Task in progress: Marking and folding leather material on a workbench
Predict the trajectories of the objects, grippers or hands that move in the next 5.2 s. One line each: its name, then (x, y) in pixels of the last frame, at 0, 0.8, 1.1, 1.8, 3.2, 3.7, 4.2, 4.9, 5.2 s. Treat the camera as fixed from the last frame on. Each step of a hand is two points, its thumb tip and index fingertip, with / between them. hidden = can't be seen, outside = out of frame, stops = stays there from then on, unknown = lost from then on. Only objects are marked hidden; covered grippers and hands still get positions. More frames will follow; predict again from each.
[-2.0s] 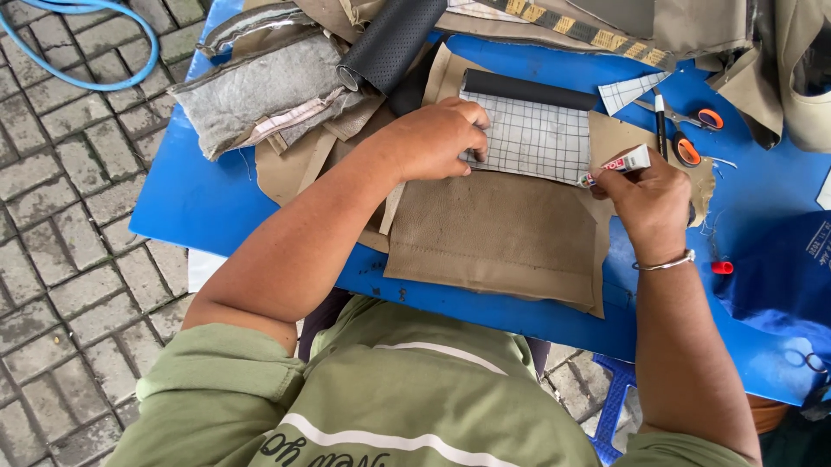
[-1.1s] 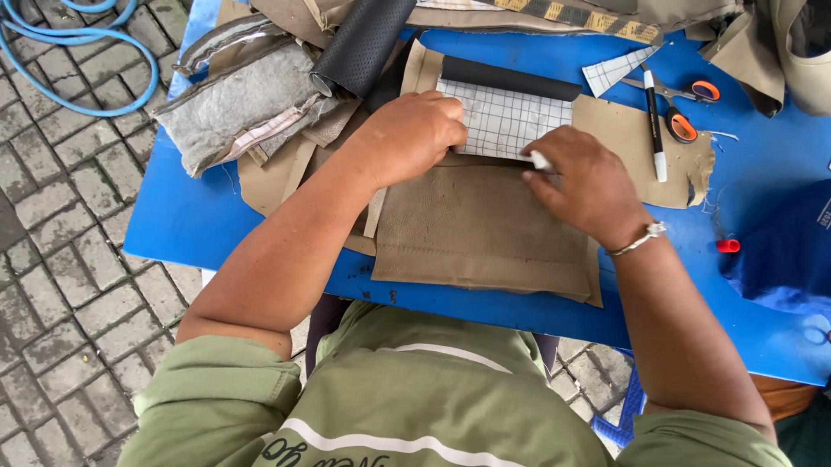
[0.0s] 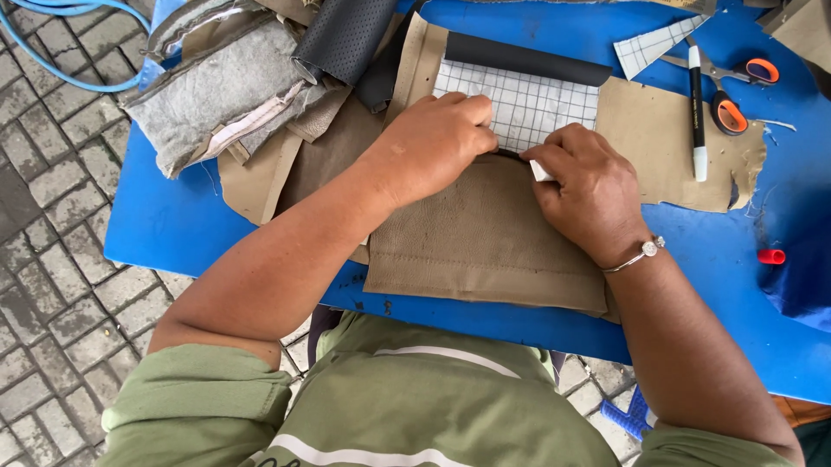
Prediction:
small white and red glue tube: (541, 169) (561, 157) (576, 153) (589, 125) (553, 167) (547, 171) (546, 170) stops
left hand: (470, 152)/(483, 154) (518, 222)/(518, 159) (521, 221)/(525, 161) (520, 221)/(523, 161) (493, 181)/(494, 168) (493, 143)/(484, 151) (489, 151)/(477, 148) (497, 137)/(488, 135) (494, 134)/(489, 138)
right hand: (545, 170)/(530, 157) (549, 172)/(550, 151) (559, 166)/(563, 151) (578, 109)/(582, 112) (530, 166)/(534, 154) (534, 161)/(536, 156) (535, 158)/(538, 156) (536, 152)/(535, 145) (541, 148)/(536, 145)

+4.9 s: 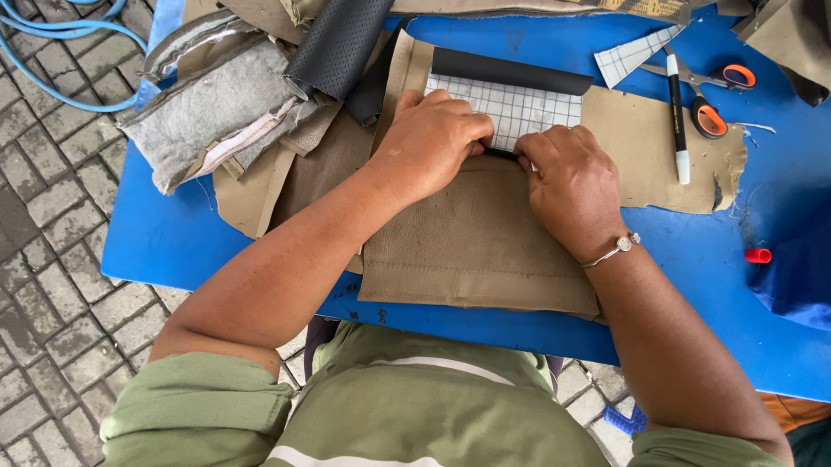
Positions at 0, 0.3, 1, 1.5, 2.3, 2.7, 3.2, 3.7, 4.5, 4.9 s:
small white and red glue tube: (535, 167) (534, 169) (553, 159) (554, 151) (563, 163) (552, 159) (549, 153) (576, 154) (571, 145) (596, 153)
left hand: (485, 145)/(476, 144) (481, 142)/(477, 147) (487, 154)/(483, 165) (496, 149)/(508, 152) (493, 153)/(514, 155) (494, 152)/(517, 149) (495, 157)/(524, 153) (496, 159)/(524, 154) (506, 178)/(534, 160) (507, 187)/(539, 157)
right hand: (524, 159)/(523, 152) (528, 155)/(524, 153) (536, 155)/(540, 152) (536, 156)/(542, 149) (547, 162)/(552, 143) (543, 158)/(549, 152) (541, 155)/(551, 153) (558, 161)/(565, 148) (559, 156)/(563, 153) (575, 165)/(577, 150)

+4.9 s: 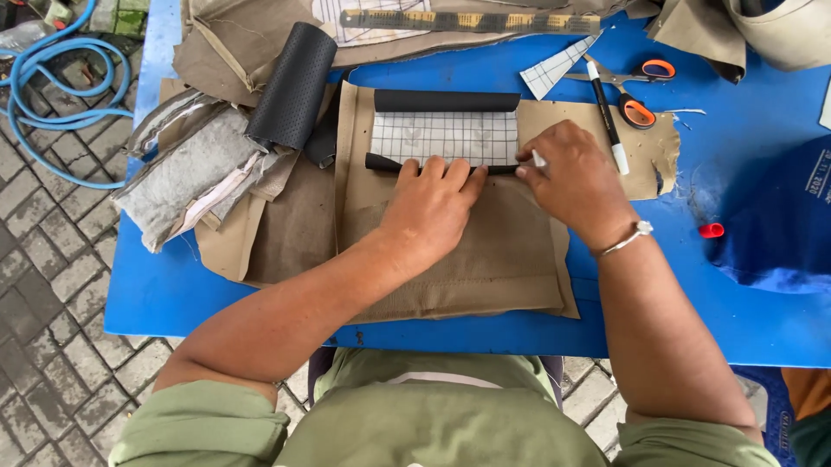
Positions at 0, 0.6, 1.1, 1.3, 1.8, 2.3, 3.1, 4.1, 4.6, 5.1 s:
small white and red glue tube: (538, 158) (526, 161) (536, 157) (525, 164) (541, 155) (534, 161) (507, 171) (499, 172) stops
left hand: (461, 201)/(483, 170) (480, 201)/(492, 164) (479, 203)/(490, 167) (484, 205)/(490, 170) (482, 211)/(490, 167) (484, 211)/(491, 168) (440, 179)/(437, 183) (405, 173)/(400, 168) (402, 168)/(392, 167) (396, 174)/(393, 169)
right hand: (520, 172)/(521, 159) (515, 174)/(519, 167) (517, 169)/(516, 161) (510, 173)/(513, 166) (521, 168)/(521, 160) (522, 169)/(529, 164) (490, 179)/(490, 168) (478, 171)/(488, 170) (480, 174)/(482, 168) (485, 175)/(486, 172)

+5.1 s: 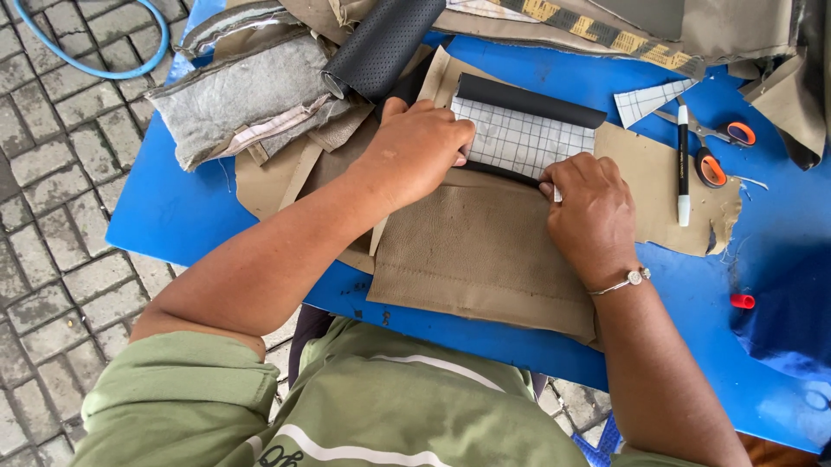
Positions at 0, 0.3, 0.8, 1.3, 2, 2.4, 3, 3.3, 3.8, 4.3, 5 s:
small white and red glue tube: (557, 192) (557, 192) (557, 193) (556, 196) (558, 201) (558, 205) (556, 207) (553, 211) (543, 202) (540, 205) (544, 192)
left hand: (464, 160)/(461, 154) (463, 169)/(469, 165) (475, 157)/(464, 164) (464, 165)/(471, 166) (488, 164)/(487, 158) (483, 172)/(475, 175) (481, 168)/(492, 175) (483, 175)/(484, 187) (497, 170)/(495, 170) (496, 165)/(489, 174) (502, 167)/(496, 180)
right hand: (546, 187)/(549, 184) (544, 186)/(549, 185) (545, 188)/(550, 187) (547, 189)/(550, 188) (540, 192)/(543, 184) (543, 194)/(544, 192) (543, 188)/(536, 185) (542, 198)/(538, 192) (533, 188)/(538, 187) (535, 191)/(533, 187) (529, 180)/(534, 184)

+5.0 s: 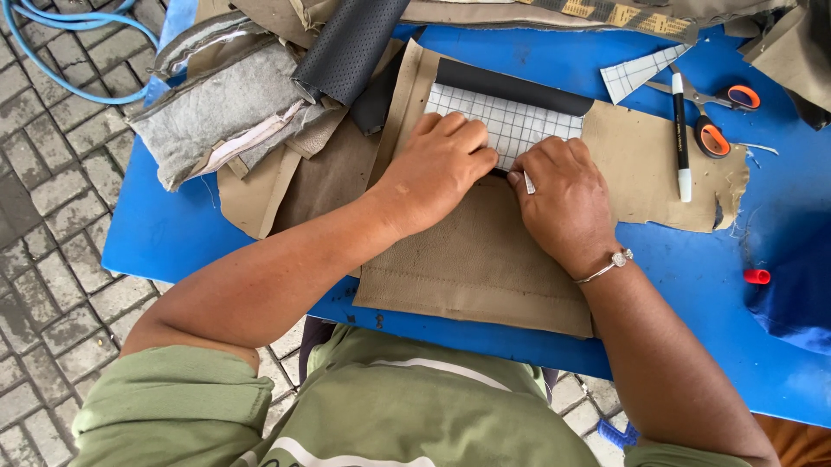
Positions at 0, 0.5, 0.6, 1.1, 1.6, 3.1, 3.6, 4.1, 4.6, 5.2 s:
small white and red glue tube: (530, 182) (547, 180) (555, 184) (546, 185) (548, 178) (579, 180) (581, 177) (599, 171) (554, 186) (545, 194)
left hand: (482, 159)/(477, 173) (485, 180)/(483, 183) (487, 177)/(484, 181) (480, 177)/(493, 172) (483, 195)/(509, 177) (510, 206)/(525, 174) (510, 210)/(526, 172) (513, 214)/(531, 172) (500, 208)/(520, 168) (455, 160)/(454, 146)
right hand: (514, 171)/(520, 174) (524, 168)/(531, 164) (533, 172)/(538, 168) (526, 180)/(532, 177) (529, 180)/(534, 171) (561, 184)/(564, 176) (559, 186)/(566, 179) (577, 170)/(584, 158) (535, 180)/(538, 172) (530, 182)/(536, 181)

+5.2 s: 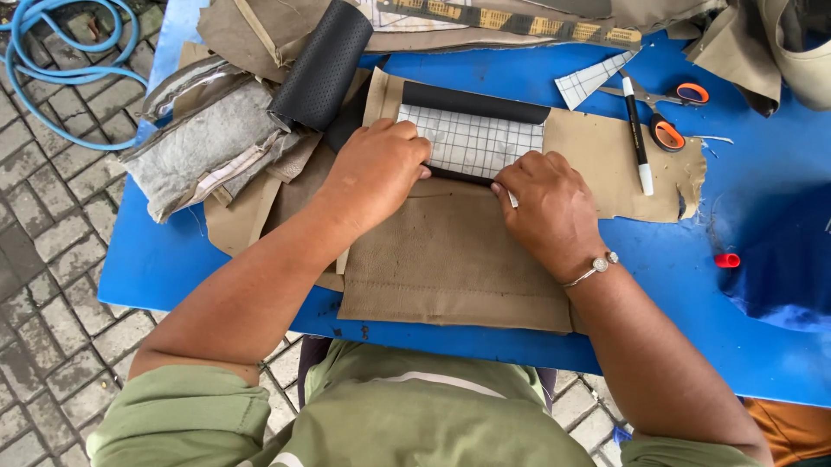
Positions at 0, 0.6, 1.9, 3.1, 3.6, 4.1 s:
small white and red glue tube: (513, 198) (511, 199) (508, 198) (528, 190) (510, 151) (380, 146)
left hand: (425, 173)/(423, 160) (417, 177)/(419, 175) (419, 176)/(424, 160) (483, 243)/(481, 182) (489, 246)/(484, 180) (479, 252)/(472, 193)
right hand: (498, 188)/(503, 187) (500, 189)/(502, 187) (499, 192)/(505, 190) (509, 195)/(500, 175) (507, 119)/(499, 128) (371, 110)/(379, 128)

